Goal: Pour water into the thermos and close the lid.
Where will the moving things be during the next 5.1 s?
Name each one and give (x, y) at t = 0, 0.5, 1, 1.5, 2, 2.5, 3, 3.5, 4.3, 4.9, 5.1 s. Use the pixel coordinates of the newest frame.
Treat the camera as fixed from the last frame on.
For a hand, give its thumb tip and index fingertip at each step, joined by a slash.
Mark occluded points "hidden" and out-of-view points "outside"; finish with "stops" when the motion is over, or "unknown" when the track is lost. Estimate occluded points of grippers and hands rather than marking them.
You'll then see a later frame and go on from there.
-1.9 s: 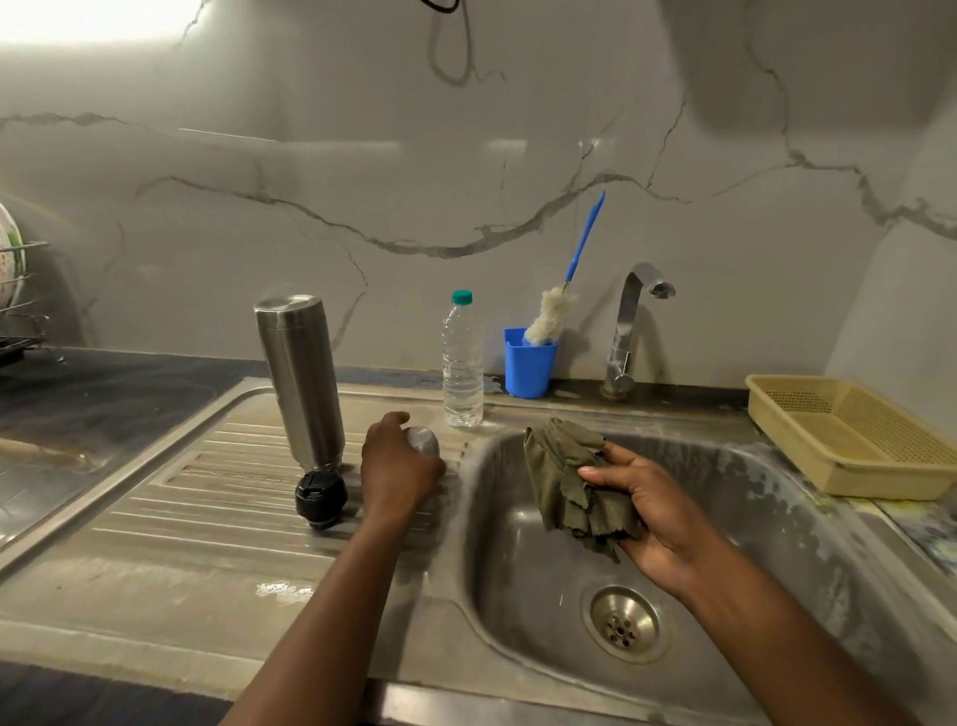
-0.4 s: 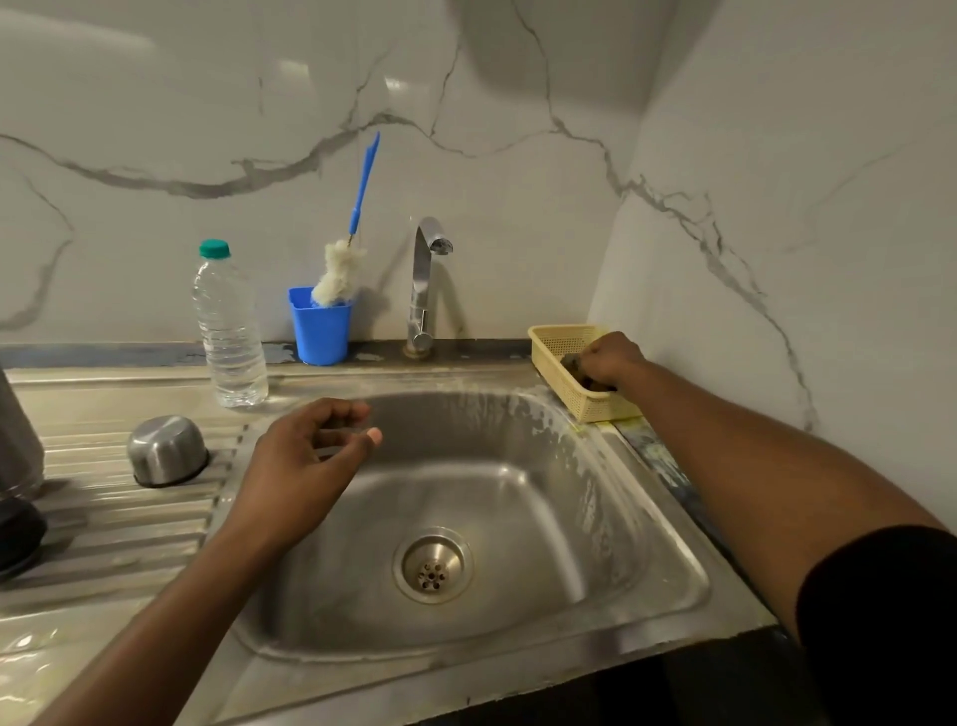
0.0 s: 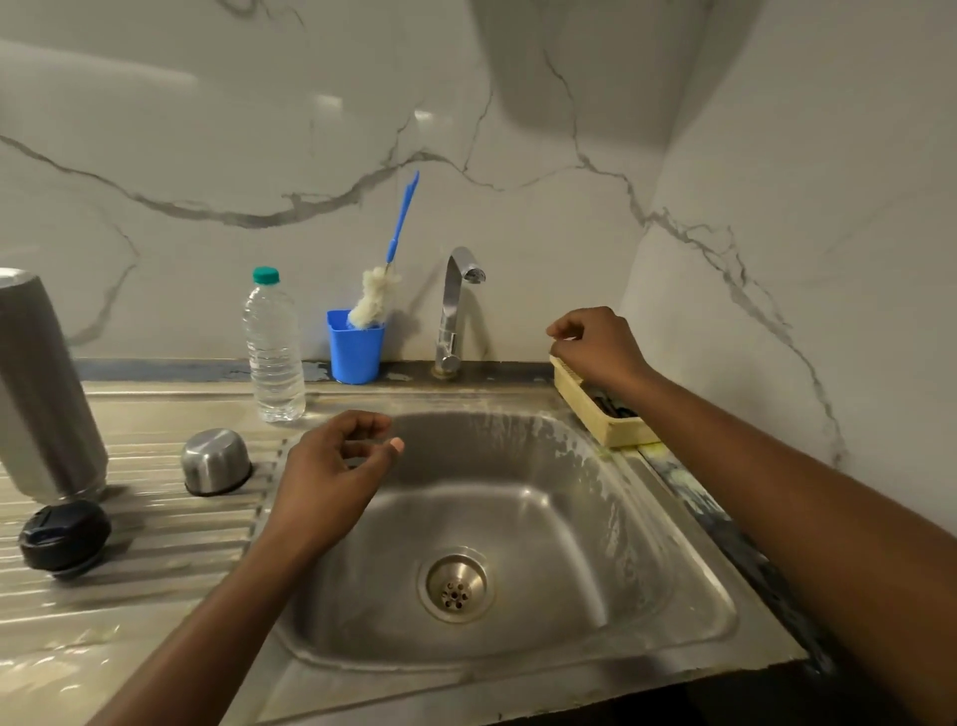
clear plastic water bottle: (274, 352) (274, 352) (270, 346) (272, 325) (167, 516) (151, 564) (157, 563) (158, 563) (149, 561) (160, 554) (172, 543)
teal bottle cap: (266, 275) (266, 275) (262, 273) (256, 223) (120, 366) (104, 422) (108, 415) (113, 407) (192, 584) (242, 696) (242, 696)
left hand: (396, 440)/(389, 420) (300, 403)/(293, 396) (288, 398)/(281, 390) (254, 367)/(212, 337) (159, 464)/(124, 400) (139, 503)/(96, 437) (150, 498)/(117, 423) (147, 505)/(109, 427) (151, 509)/(114, 445) (154, 507)/(113, 427) outside/(37, 430)
right hand: (557, 349)/(550, 333) (312, 334)/(310, 312) (251, 286)/(263, 281) (228, 236)/(260, 231) (71, 398)/(116, 367) (46, 462)/(96, 417) (57, 427)/(128, 414) (27, 453)/(63, 397) (203, 708)/(226, 665) (71, 661)/(163, 495) (14, 604)/(137, 466)

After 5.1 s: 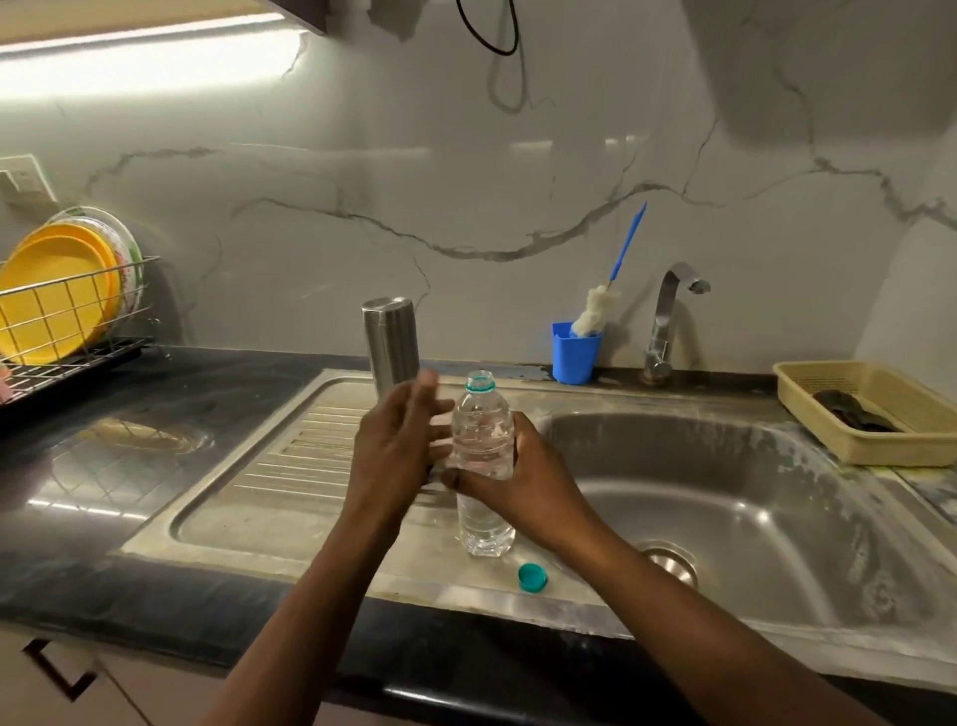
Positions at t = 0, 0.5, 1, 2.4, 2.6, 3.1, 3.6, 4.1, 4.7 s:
clear plastic water bottle: (484, 470) (493, 446) (518, 441) (767, 253) (769, 244) (763, 235) (759, 229) (755, 224) (755, 214)
steel thermos body: (393, 356) (393, 356) (384, 349) (610, 394) (611, 401) (611, 407) (615, 413) stops
left hand: (433, 377)/(442, 384) (379, 407)/(439, 386) (376, 370)/(419, 354) (625, 423)/(581, 354) (626, 428)/(587, 361) (629, 431)/(583, 364) (634, 433)/(586, 371) (625, 431)/(586, 374) (635, 435)/(589, 375)
right hand: (440, 473)/(478, 413) (453, 443)/(480, 395) (483, 436)/(504, 388) (771, 272)/(710, 231) (771, 260)/(703, 227) (764, 263)/(693, 221) (759, 259)/(691, 219) (754, 262)/(682, 218) (751, 257)/(683, 213)

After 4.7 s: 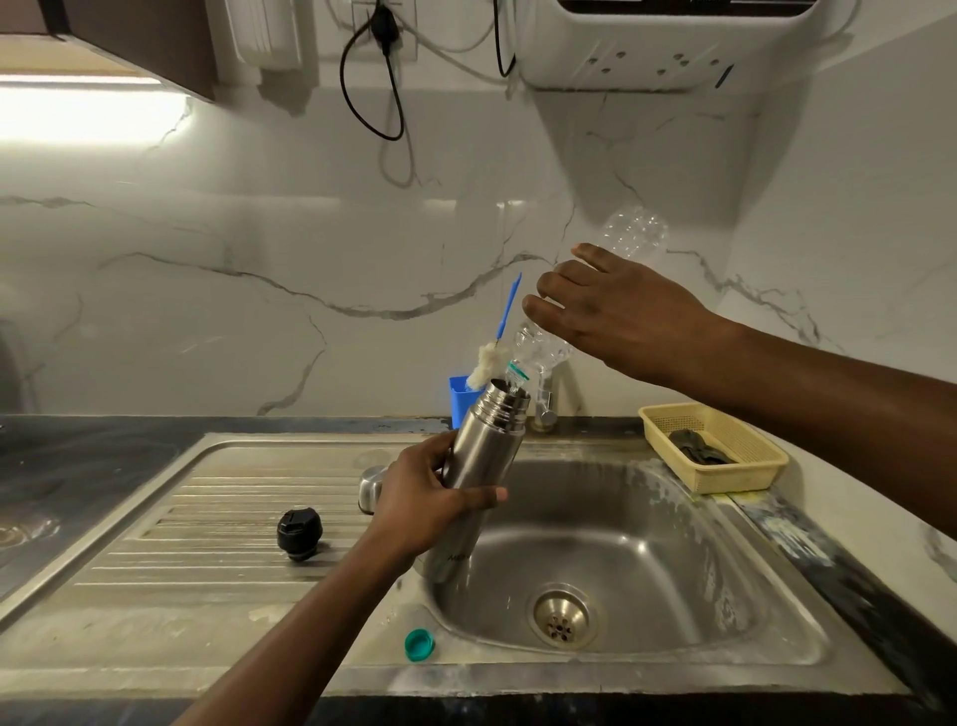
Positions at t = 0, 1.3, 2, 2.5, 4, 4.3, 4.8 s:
clear plastic water bottle: (589, 295) (583, 282) (581, 278) (575, 270) (459, 421) (465, 438) (451, 466)
steel thermos body: (474, 477) (472, 479) (473, 481) (474, 481) (333, 496) (331, 498) (324, 467)
left hand: (505, 490)/(470, 433) (502, 489)/(467, 436) (506, 489)/(469, 433) (505, 489)/(473, 434) (368, 499)/(340, 460) (366, 498)/(339, 461) (340, 470)/(268, 420)
right hand: (591, 328)/(534, 292) (584, 315)/(527, 285) (583, 313)/(526, 280) (580, 306)/(520, 276) (421, 438)/(449, 376) (426, 453)/(453, 393) (415, 480)/(439, 414)

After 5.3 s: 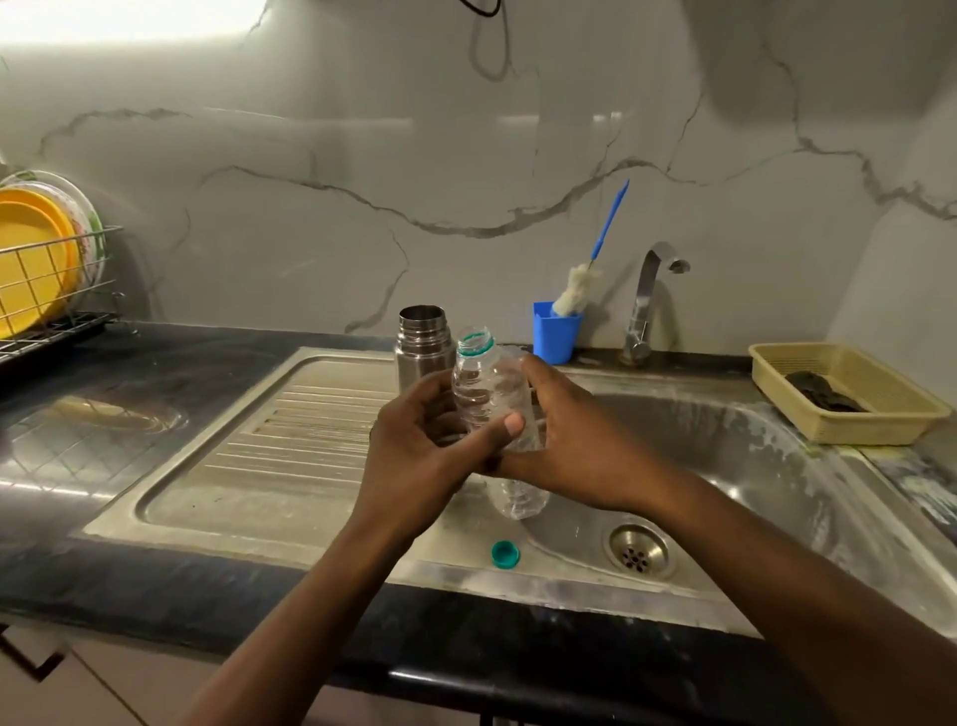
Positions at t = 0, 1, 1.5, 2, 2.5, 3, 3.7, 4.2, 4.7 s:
clear plastic water bottle: hidden (442, 457) hidden (489, 451) hidden hidden (519, 315) (509, 323) (485, 323)
teal bottle cap: (505, 554) (528, 402) (506, 375) (526, 376) (544, 375) (508, 334) (539, 258) (522, 274) (511, 272)
left hand: (517, 421)/(483, 370) (491, 457)/(466, 401) (517, 458)/(488, 391) (535, 467)/(486, 393) (546, 472)/(502, 390) (537, 425)/(497, 379) (509, 429)/(481, 398) (492, 455)/(482, 427) (436, 452)/(432, 445)
right hand: (472, 459)/(490, 363) (524, 391)/(518, 385) (515, 389)/(512, 360) (503, 389)/(540, 390) (527, 386)/(556, 394) (545, 400)/(536, 365) (510, 348)/(537, 326) (504, 358)/(532, 336) (505, 366)/(515, 356)

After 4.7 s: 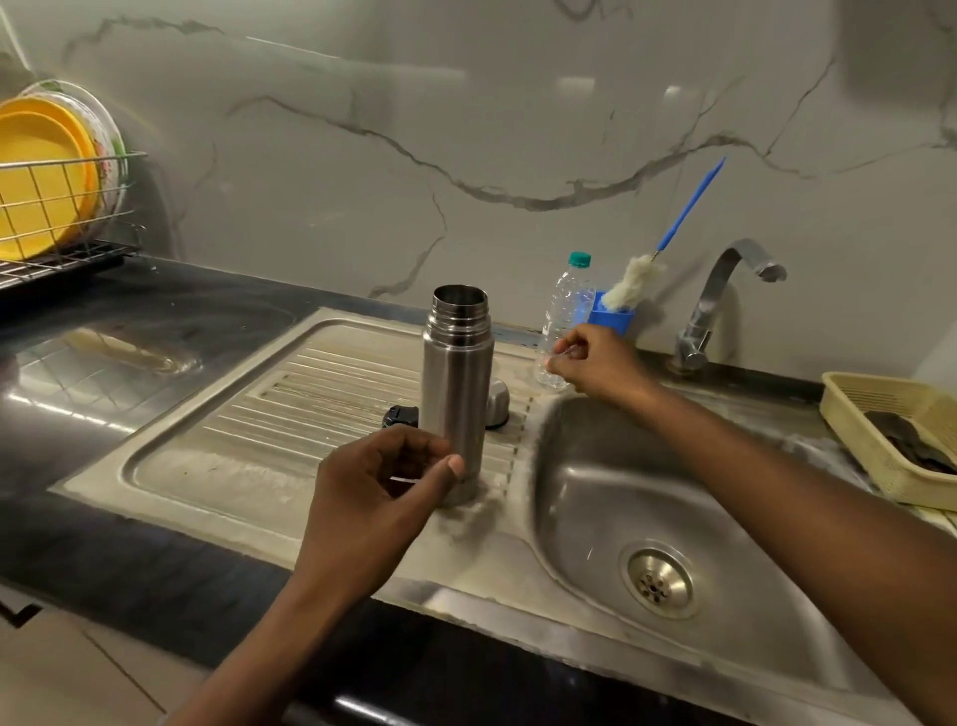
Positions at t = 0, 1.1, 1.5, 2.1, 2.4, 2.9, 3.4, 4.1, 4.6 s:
steel thermos body: (455, 392) (373, 403) (321, 410) (413, 421) (438, 427) (451, 426) (457, 431) (399, 419) (382, 408)
black thermos stopper: (401, 419) (409, 417) (411, 416) (450, 230) (473, 287) (501, 319) (512, 344) (430, 293) (423, 299)
steel cup lid: (496, 404) (496, 404) (496, 404) (496, 404) (496, 404) (496, 404) (496, 404) (496, 404) (480, 389)
left hand: (456, 464)/(453, 455) (422, 406)/(383, 342) (375, 416)/(344, 358) (460, 430)/(430, 361) (482, 435)/(452, 353) (500, 438)/(466, 351) (501, 451)/(473, 366) (450, 416)/(419, 354) (439, 421)/(408, 348)
right hand: (542, 362)/(556, 352) (415, 424)/(394, 385) (394, 442)/(386, 405) (467, 246)/(437, 187) (492, 325)/(436, 266) (425, 275)/(531, 292) (462, 309)/(507, 312) (471, 236)/(466, 279) (464, 409)/(470, 372)

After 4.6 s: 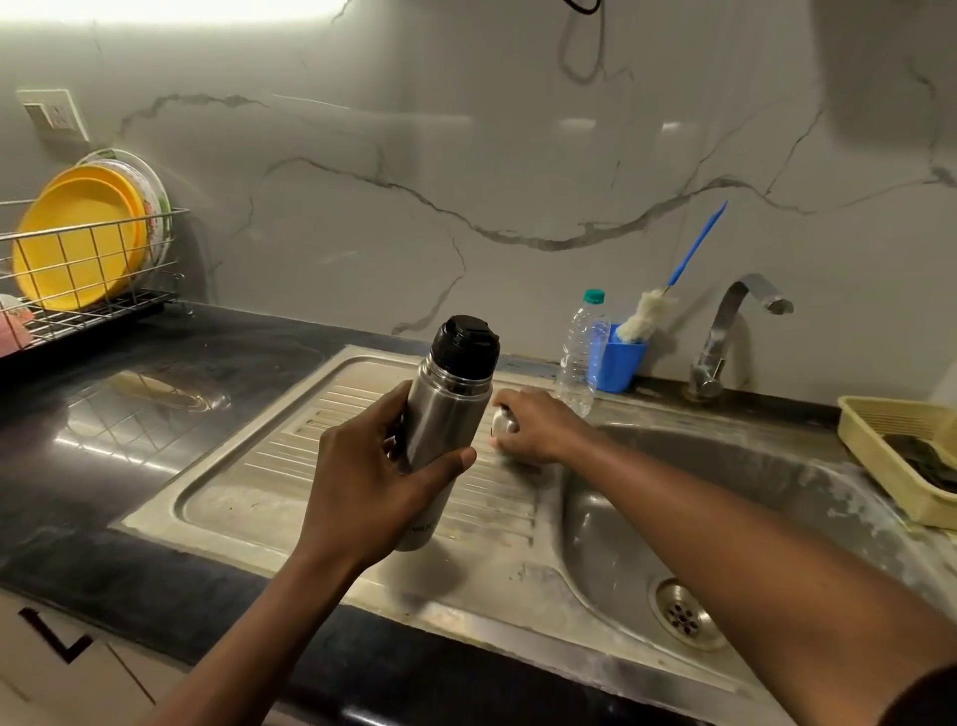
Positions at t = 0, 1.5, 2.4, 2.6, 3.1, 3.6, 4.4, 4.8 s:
steel thermos body: (435, 446) (503, 456) (510, 461) (512, 463) (520, 453) stops
steel cup lid: (505, 422) (562, 381) (570, 390) (570, 394) (581, 376) (575, 381) (590, 384) (582, 387)
left hand: (479, 455)/(449, 389) (552, 478)/(515, 411) (555, 485)/(520, 410) (559, 488)/(522, 414) (565, 478)/(527, 398) (556, 483)/(524, 402) (564, 477)/(524, 389) (562, 486)/(528, 399)
right hand: (490, 441)/(494, 405) (548, 406)/(528, 354) (564, 400)/(534, 346) (538, 386)/(548, 362) (534, 355)/(584, 368) (563, 398)/(537, 350) (545, 353)/(609, 382) (573, 403)/(554, 357)

